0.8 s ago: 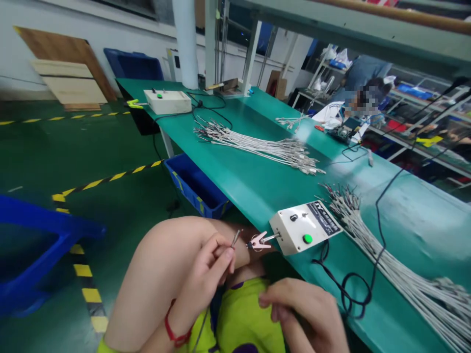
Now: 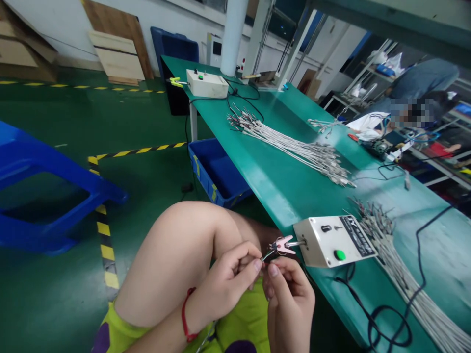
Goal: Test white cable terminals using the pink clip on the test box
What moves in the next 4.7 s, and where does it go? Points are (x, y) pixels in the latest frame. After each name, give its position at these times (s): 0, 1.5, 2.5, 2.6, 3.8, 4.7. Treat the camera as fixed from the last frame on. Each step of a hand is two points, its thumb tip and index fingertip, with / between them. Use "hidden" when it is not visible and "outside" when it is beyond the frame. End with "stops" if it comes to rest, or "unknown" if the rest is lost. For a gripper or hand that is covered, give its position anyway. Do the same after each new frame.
white cable with stripped wire ends: (259, 262) (253, 246) (254, 247) (253, 247) (256, 246) (246, 249)
left hand: (264, 260)/(261, 272) (262, 244)/(260, 253) (263, 246)/(261, 254) (262, 245)/(260, 254) (263, 246)/(267, 245) (256, 248)/(256, 255)
right hand: (270, 268)/(270, 266) (294, 246)/(286, 238) (295, 247)/(286, 238) (294, 246)/(285, 239) (315, 268)/(346, 262) unknown

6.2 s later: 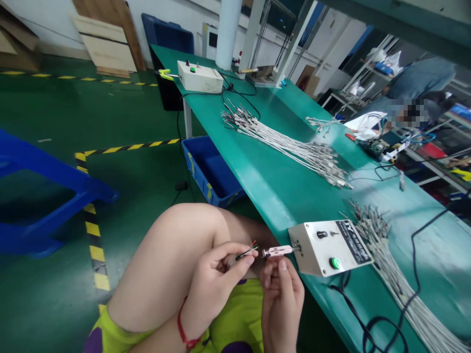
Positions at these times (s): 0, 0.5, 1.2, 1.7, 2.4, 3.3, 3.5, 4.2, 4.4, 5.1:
white cable with stripped wire ends: (241, 256) (243, 249) (244, 248) (247, 254) (247, 255) (247, 254) (245, 254) (249, 278) (252, 283) (252, 289)
left hand: (251, 257)/(252, 256) (254, 249)/(252, 250) (258, 248)/(259, 249) (255, 255)/(255, 256) (255, 256)/(256, 256) (255, 254)/(257, 255) (254, 253)/(257, 254) (255, 277)/(258, 280) (259, 284)/(262, 291) (267, 293)/(269, 306)
right hand: (281, 262)/(271, 267) (294, 262)/(282, 278) (290, 257)/(277, 241) (288, 253)/(278, 245) (288, 255)/(277, 244) (307, 273)/(337, 268) (314, 266)/(341, 261) (263, 283)/(260, 276) (273, 281)/(266, 284) (262, 295)/(264, 292)

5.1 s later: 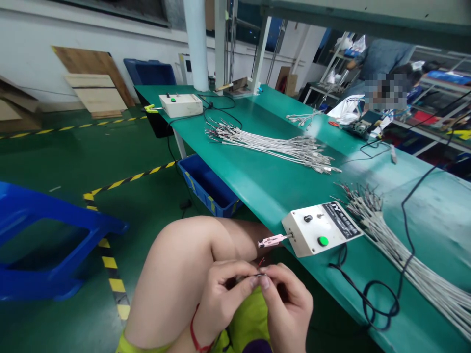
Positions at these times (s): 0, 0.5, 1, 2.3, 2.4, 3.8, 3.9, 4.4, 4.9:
white cable with stripped wire ends: (250, 277) (253, 278) (252, 274) (240, 247) (241, 247) (247, 250) (247, 250) (245, 247) (249, 269)
left hand: (263, 277)/(266, 288) (264, 280)/(267, 292) (260, 275)/(263, 281) (248, 246)/(247, 246) (250, 244)/(250, 245) (255, 249)/(255, 250) (255, 249)/(255, 249) (251, 246)/(252, 247) (255, 266)/(258, 269)
right hand: (261, 280)/(261, 277) (286, 269)/(282, 275) (266, 277)/(267, 278) (282, 242)/(264, 243) (282, 240)/(270, 233) (283, 243)/(272, 238) (283, 247)/(272, 244) (305, 247)/(324, 240) unknown

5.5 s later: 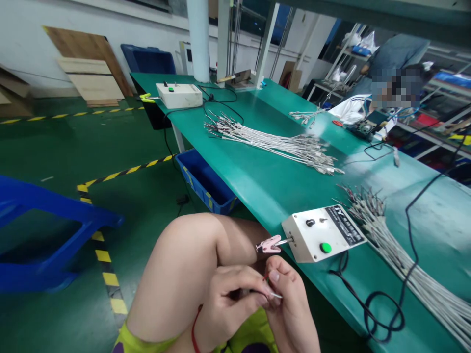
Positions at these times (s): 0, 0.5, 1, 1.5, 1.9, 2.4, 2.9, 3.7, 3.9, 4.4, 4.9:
white cable with stripped wire ends: (261, 292) (256, 280) (261, 278) (247, 269) (251, 274) (254, 282) (250, 272) (247, 276) (247, 278) (244, 274) (249, 281)
left hand: (268, 294)/(273, 300) (260, 281)/(267, 285) (254, 277)/(268, 276) (241, 266)/(252, 267) (251, 274)/(257, 275) (252, 280)/(254, 284) (246, 268)/(249, 273) (248, 283)/(255, 273) (244, 283)/(255, 275) (242, 275)/(247, 262) (246, 283)/(256, 282)
right hand: (273, 267)/(274, 285) (271, 284)/(273, 283) (269, 283)/(268, 283) (263, 268)/(255, 275) (259, 266)/(257, 274) (265, 273)/(263, 283) unknown

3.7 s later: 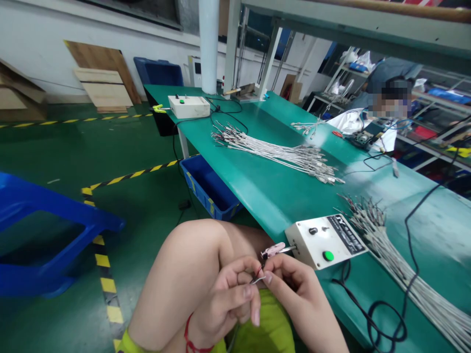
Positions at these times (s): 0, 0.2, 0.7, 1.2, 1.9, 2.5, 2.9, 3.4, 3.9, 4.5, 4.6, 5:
white cable with stripped wire ends: (254, 281) (254, 283) (251, 279) (255, 286) (249, 278) (249, 272) (250, 269) (243, 262) (242, 259) (246, 260) (248, 260) (251, 261)
left hand: (255, 287)/(261, 279) (251, 288)/(261, 280) (248, 280)/(254, 268) (252, 288)/(262, 287) (254, 276)/(258, 281) (255, 271)/(259, 276) (255, 269)/(259, 273) (251, 263)/(255, 263) (249, 257)/(252, 262) (252, 261)/(256, 265) (252, 261)/(257, 264) (253, 261)/(261, 262)
right hand: (263, 269)/(263, 283) (260, 269)/(261, 283) (261, 271)/(263, 286) (264, 269)/(265, 282) (264, 285)/(262, 286) (269, 276)/(263, 274) (272, 271)/(266, 267) (279, 258)/(270, 276) (284, 257)/(275, 247) stops

